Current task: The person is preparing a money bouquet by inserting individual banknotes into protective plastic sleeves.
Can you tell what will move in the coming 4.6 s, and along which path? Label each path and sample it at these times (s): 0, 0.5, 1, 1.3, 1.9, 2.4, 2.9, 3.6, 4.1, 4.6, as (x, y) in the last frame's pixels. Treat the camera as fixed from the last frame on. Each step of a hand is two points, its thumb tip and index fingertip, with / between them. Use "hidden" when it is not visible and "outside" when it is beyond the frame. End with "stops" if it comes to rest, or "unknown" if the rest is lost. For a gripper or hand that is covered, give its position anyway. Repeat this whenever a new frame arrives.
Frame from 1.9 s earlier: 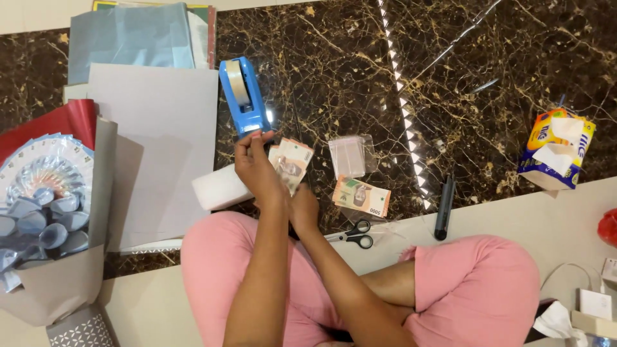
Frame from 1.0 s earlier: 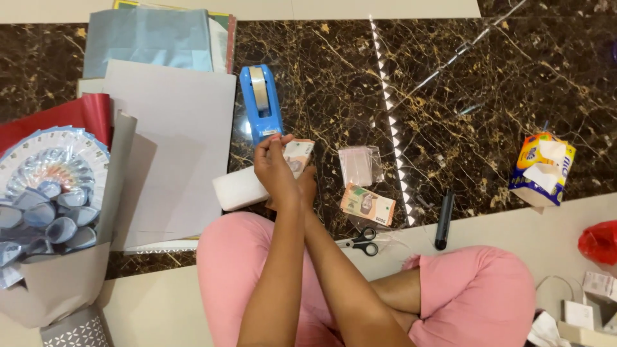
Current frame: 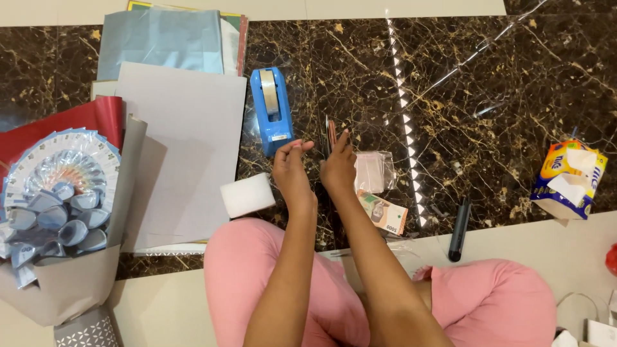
clear plastic sleeve: hidden hidden (390, 171) (405, 183) (406, 207) (407, 215) (402, 198) (406, 207) (408, 217) (413, 223)
left hand: (298, 147)/(303, 141) (305, 149)/(308, 143) (340, 155)/(340, 154) (402, 194)/(398, 181) (401, 216)/(406, 211) (396, 220)/(402, 217) (393, 194)/(403, 189) (395, 187)/(404, 191) (394, 195)/(397, 190) (401, 203)/(403, 197)
right hand: (324, 164)/(348, 133) (321, 149)/(340, 128) (384, 181)/(395, 175) (405, 199)/(407, 191) (410, 205)/(411, 200) (411, 207)/(411, 209) (467, 202)/(463, 199) (426, 196)/(420, 189) (423, 205)/(421, 197) (428, 211)/(426, 203)

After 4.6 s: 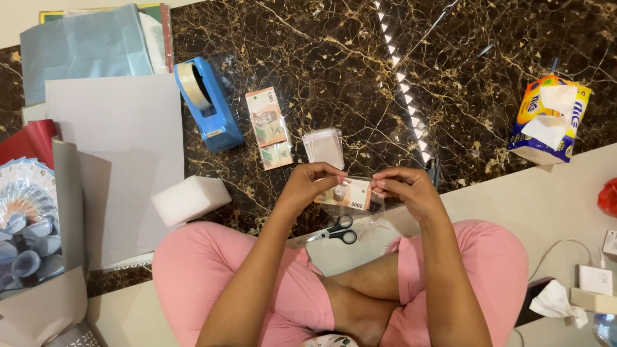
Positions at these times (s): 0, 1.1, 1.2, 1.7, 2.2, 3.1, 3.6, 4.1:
clear plastic sleeve: (361, 200) (361, 205) (360, 205) (360, 205) (360, 206) (360, 217) (283, 210) (274, 224)
left hand: (341, 181)/(344, 174) (339, 183)/(345, 183) (341, 181)/(344, 183) (349, 188)/(341, 186) (345, 188)/(340, 179) (353, 200)/(353, 203) (288, 222)/(283, 207) (319, 219)/(312, 225)
right hand: (378, 183)/(375, 175) (384, 190)/(378, 186) (387, 189)/(379, 186) (378, 187)/(376, 189) (374, 193)/(376, 179) (363, 203)/(363, 194) (425, 216)/(423, 193) (373, 201)/(376, 189)

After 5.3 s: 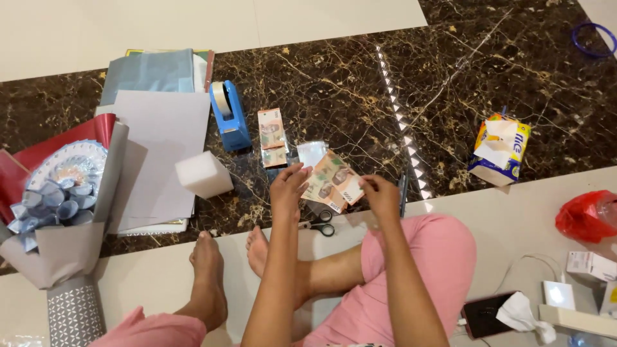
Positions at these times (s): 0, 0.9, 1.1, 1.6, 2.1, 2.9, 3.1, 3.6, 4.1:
orange 5000 banknote: (341, 176) (345, 172) (347, 173) (354, 173) (349, 173) (358, 168) (351, 165) (345, 158) (346, 157)
clear plastic sleeve: (285, 175) (296, 180) (297, 181) (289, 174) (288, 176) (289, 177) (292, 178) (297, 181) (296, 181)
left hand: (304, 170)/(301, 164) (289, 172)/(286, 180) (290, 172)/(287, 180) (293, 173)/(290, 174) (280, 172)/(280, 178) (282, 173)/(282, 179) (285, 173)/(285, 179) (293, 174)/(292, 182) (294, 175)/(293, 182)
right hand: (359, 185)/(360, 181) (363, 174)/(364, 166) (363, 175)/(363, 166) (364, 185)/(360, 176) (365, 194)/(367, 174) (377, 171)/(381, 162) (370, 168)/(373, 163) (363, 166)/(367, 165) (364, 167)/(368, 165)

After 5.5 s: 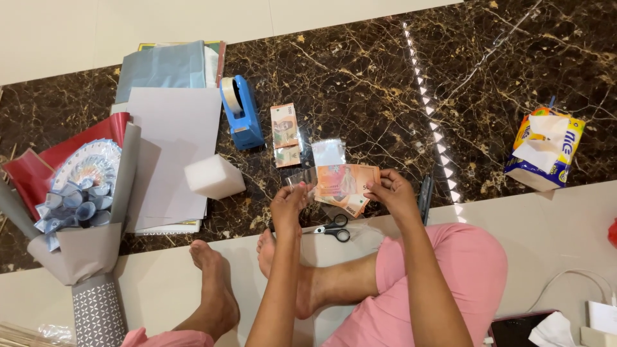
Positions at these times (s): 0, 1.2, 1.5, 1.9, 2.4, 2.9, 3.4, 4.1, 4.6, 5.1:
orange 5000 banknote: (347, 180) (334, 188) (332, 188) (342, 193) (283, 134) (282, 130) stops
clear plastic sleeve: (297, 181) (320, 187) (319, 187) (330, 196) (285, 138) (284, 133) stops
clear plastic sleeve: hidden hidden hidden hidden hidden hidden (339, 149) (332, 163) (320, 214) (310, 224)
left hand: (304, 182)/(301, 185) (323, 190)/(317, 186) (323, 189)/(319, 186) (313, 187)/(321, 198) (278, 152)/(280, 155) (291, 156)/(284, 159) (307, 173)/(309, 171) (319, 176)/(330, 171) (321, 225)/(325, 229) (303, 229)/(311, 227)
right hand: (368, 183)/(372, 174) (355, 190)/(357, 181) (353, 191)/(356, 181) (362, 194)/(360, 186) (363, 200)/(357, 182) (347, 171)/(352, 167) (349, 159)/(350, 158) (341, 167)/(342, 158) (325, 215)/(323, 211) (318, 214)/(319, 217)

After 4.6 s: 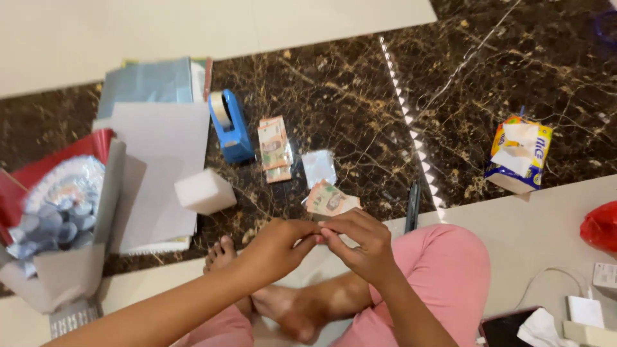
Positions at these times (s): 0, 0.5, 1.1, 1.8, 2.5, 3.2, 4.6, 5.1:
clear plastic sleeve: (319, 228) (307, 238) (303, 233) (311, 232) (306, 234) (287, 229) (270, 232) (249, 238)
left hand: (320, 239)/(324, 243) (301, 244)/(309, 241) (301, 237)/(307, 225) (307, 239)/(313, 228) (303, 240)/(309, 230) (279, 228)/(286, 225) (259, 229)/(272, 227) (239, 235)/(252, 233)
right hand: (324, 229)/(323, 225) (314, 227)/(315, 230) (300, 226)/(300, 218) (312, 223)/(320, 213) (308, 226)/(316, 218) (368, 215)/(363, 211) (311, 260)/(303, 243) (333, 233)/(352, 225)

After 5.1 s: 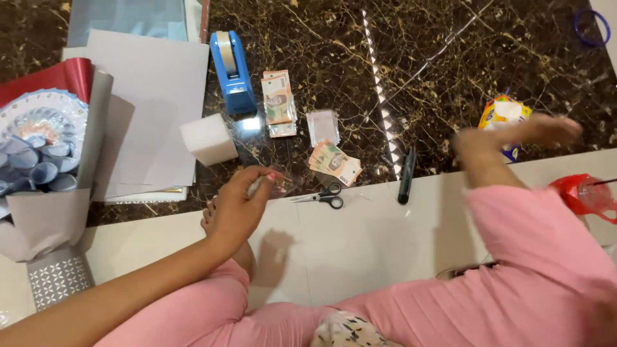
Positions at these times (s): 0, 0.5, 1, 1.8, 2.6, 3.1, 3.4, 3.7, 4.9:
clear plastic sleeve: (280, 182) (294, 175) (301, 178) (308, 175) (293, 169) (293, 177) (305, 176) (291, 178) (313, 170)
left hand: (271, 178)/(281, 177) (285, 171)/(295, 176) (292, 171)/(303, 176) (299, 170)/(306, 175) (284, 172)/(294, 176) (285, 180)/(294, 187) (297, 180)/(307, 177) (283, 181)/(293, 180) (308, 168)/(315, 171)
right hand: (353, 185)/(366, 181) (562, 236)/(570, 243) (521, 178)/(543, 188) (517, 155)/(535, 137) (537, 220)/(523, 189) (449, 228)/(457, 176) (377, 280)/(368, 243) (342, 283)/(325, 261) (335, 247)/(342, 250)

